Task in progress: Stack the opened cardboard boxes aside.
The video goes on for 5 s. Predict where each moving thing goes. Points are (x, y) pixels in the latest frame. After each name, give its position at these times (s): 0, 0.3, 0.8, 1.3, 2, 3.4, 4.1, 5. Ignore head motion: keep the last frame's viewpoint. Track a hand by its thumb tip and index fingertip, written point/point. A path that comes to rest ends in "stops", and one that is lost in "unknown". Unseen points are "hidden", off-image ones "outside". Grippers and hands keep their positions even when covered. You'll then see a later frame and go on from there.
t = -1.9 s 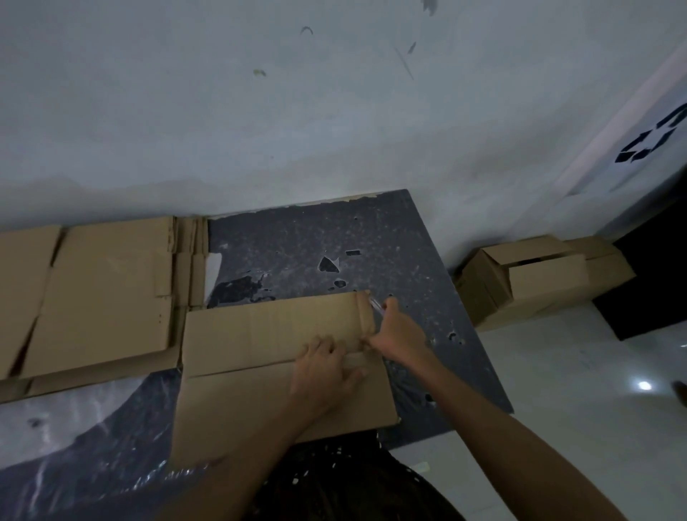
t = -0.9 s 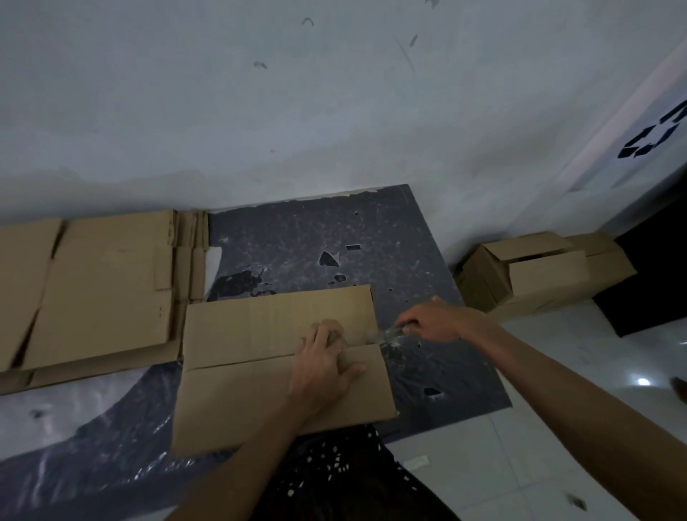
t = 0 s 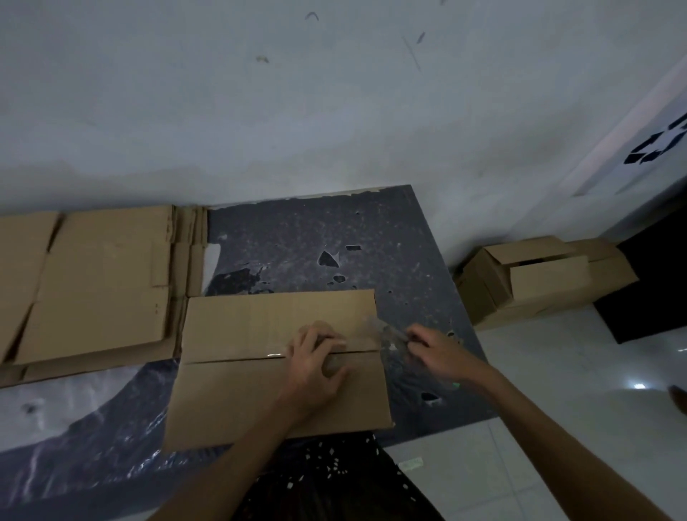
green and clear utility knife: (403, 337) (308, 348) (179, 379) (173, 390) (154, 380) (155, 388) (158, 391) (146, 389)
left hand: (351, 363)/(343, 343) (304, 323)/(319, 324) (177, 383)/(183, 374) (168, 394)/(173, 377) (148, 384)/(156, 366) (144, 382)/(169, 371) (146, 390)/(169, 373) (136, 393)/(156, 374)
right hand: (407, 343)/(402, 351) (303, 335)/(294, 322) (251, 365)/(213, 301) (250, 365)/(212, 300) (242, 366)/(215, 302) (195, 376)/(180, 326) (197, 383)/(179, 334) (198, 388)/(177, 343)

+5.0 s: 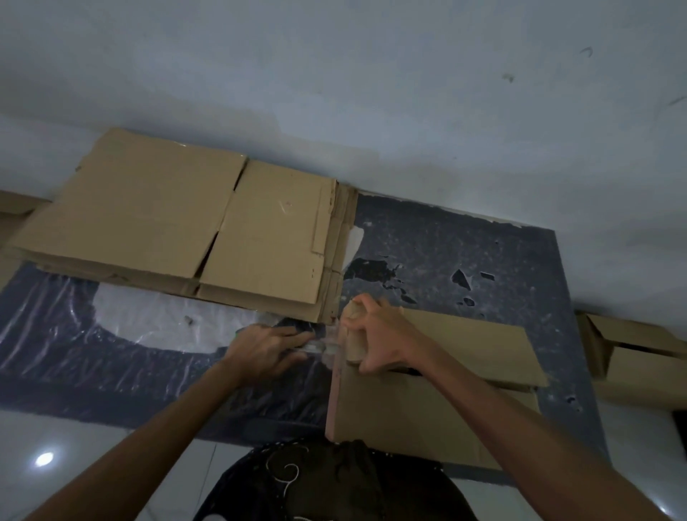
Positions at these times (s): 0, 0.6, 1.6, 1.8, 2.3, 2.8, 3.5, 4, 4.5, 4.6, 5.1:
cardboard box marked PICO with yellow printed interior: (435, 384) (436, 379) (438, 380) (435, 377) (434, 377) (435, 378) (446, 388) (453, 370) (441, 366) (434, 365) (489, 334)
green and clear utility knife: (308, 347) (329, 355) (331, 352) (331, 354) (322, 358) (320, 372) (233, 406) (258, 404) (288, 402) stops
left hand: (307, 349)/(312, 335) (327, 349)/(316, 362) (319, 347)/(315, 350) (326, 346)/(316, 350) (323, 347)/(315, 349) (319, 359)/(318, 357) (281, 381)/(275, 362) (387, 271)/(374, 255) (418, 339)/(366, 292) (410, 335)/(351, 294) (455, 297)/(410, 223)
right hand: (361, 366)/(341, 316) (358, 349)/(377, 333) (333, 373)/(352, 374) (334, 379)/(353, 377) (336, 377)/(351, 375) (333, 377)/(351, 379) (359, 403)/(366, 403) (466, 437)/(472, 437) (464, 400)/(524, 360) (454, 382)/(523, 344) (527, 357)/(571, 313)

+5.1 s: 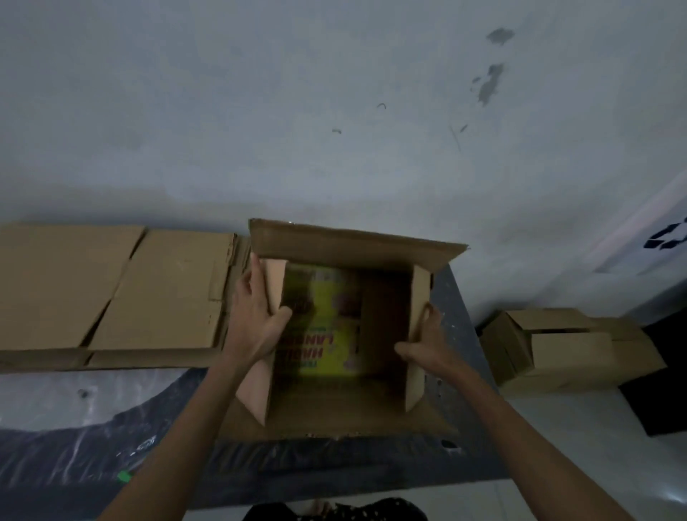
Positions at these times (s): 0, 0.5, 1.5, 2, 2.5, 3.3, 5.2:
cardboard box marked PICO with yellow printed interior: (343, 333) (366, 319) (388, 318) (412, 326) (396, 330) (390, 338) (328, 363)
left hand: (290, 304)/(250, 251) (317, 382)/(303, 328) (273, 290)/(266, 288) (313, 387)/(302, 369) (271, 345)/(281, 350) (275, 391)/(281, 364) (249, 360)/(249, 359)
right hand: (385, 347)/(425, 303) (442, 375)/(440, 358) (315, 340)/(327, 304) (300, 333)/(351, 302) (282, 365)/(332, 299) (312, 315)/(325, 303) unknown

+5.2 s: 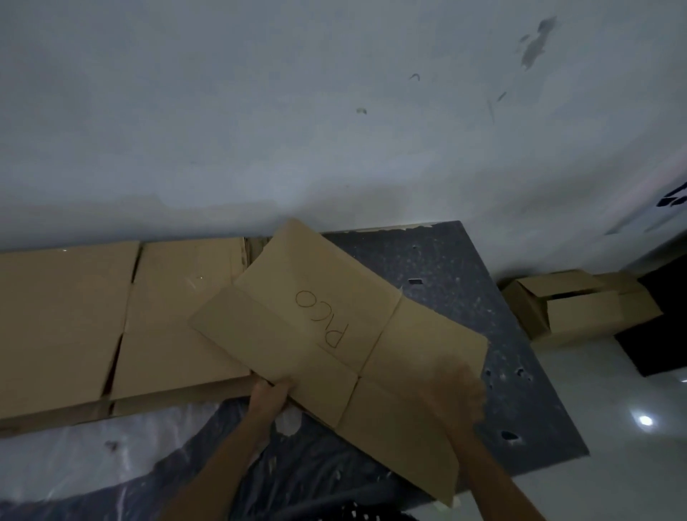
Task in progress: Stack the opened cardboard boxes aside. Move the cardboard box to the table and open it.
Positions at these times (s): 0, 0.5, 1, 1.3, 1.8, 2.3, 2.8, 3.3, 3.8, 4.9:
cardboard box marked PICO with yellow printed interior: (349, 354) (347, 319) (116, 301) (92, 327) (14, 350) (80, 335) stops
left hand: (293, 380)/(291, 378) (287, 363)/(287, 352) (46, 373)/(45, 369) (26, 388)/(34, 401) outside outside outside outside outside outside

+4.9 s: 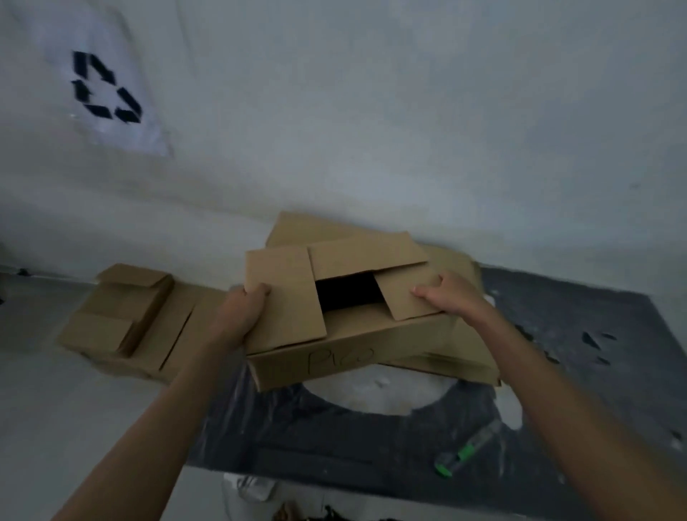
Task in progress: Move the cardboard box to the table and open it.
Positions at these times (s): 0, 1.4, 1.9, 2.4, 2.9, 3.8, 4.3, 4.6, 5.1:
green and clear utility knife: (469, 448) (469, 448) (469, 448) (469, 448) (480, 445) (618, 389) (609, 413) (603, 412) (610, 415)
brown cardboard box with taped bottom: (346, 306) (639, 352) (653, 421) (636, 436) (639, 434) (639, 428) (631, 428) (634, 429) (639, 432)
left hand: (267, 278)/(260, 293) (549, 331)/(566, 348) (551, 398)/(568, 416) (550, 420)/(527, 407) (470, 457)/(460, 435) (572, 423)/(539, 395) (564, 420)/(530, 395) (564, 418)/(536, 395) (574, 419)/(531, 388)
right hand: (416, 281)/(433, 292) outside outside outside (595, 435)/(578, 411) (600, 391)/(598, 395) (612, 409)/(581, 397) (607, 408)/(572, 395) (625, 410)/(585, 397)

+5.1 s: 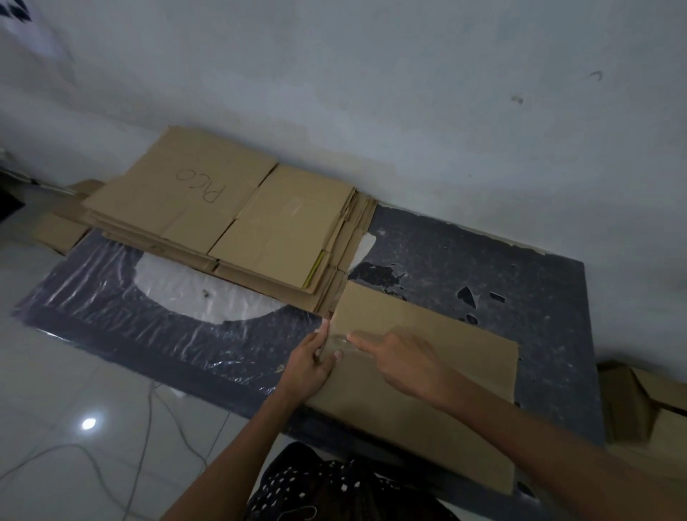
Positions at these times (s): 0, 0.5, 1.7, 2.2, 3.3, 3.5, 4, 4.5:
green and clear utility knife: (346, 341) (401, 364) (528, 420) (529, 424) (531, 437) (529, 433) (527, 438) (537, 436)
brown cardboard box with taped bottom: (419, 378) (419, 377) (413, 375) (411, 374) (410, 383) (409, 379) (404, 381) (402, 381)
left hand: (341, 348)/(326, 315) (343, 352)/(336, 316) (385, 362)/(380, 325) (450, 388)/(481, 331) (459, 389)/(475, 335) (467, 395)/(484, 334) (468, 396)/(488, 340) (468, 396)/(487, 340)
right hand: (381, 344)/(343, 324) (432, 365)/(393, 345) (561, 442)/(514, 395) (535, 453)/(515, 401) (495, 491)/(510, 430) (492, 470)/(509, 419) (484, 485)/(509, 428) (523, 449)/(520, 412)

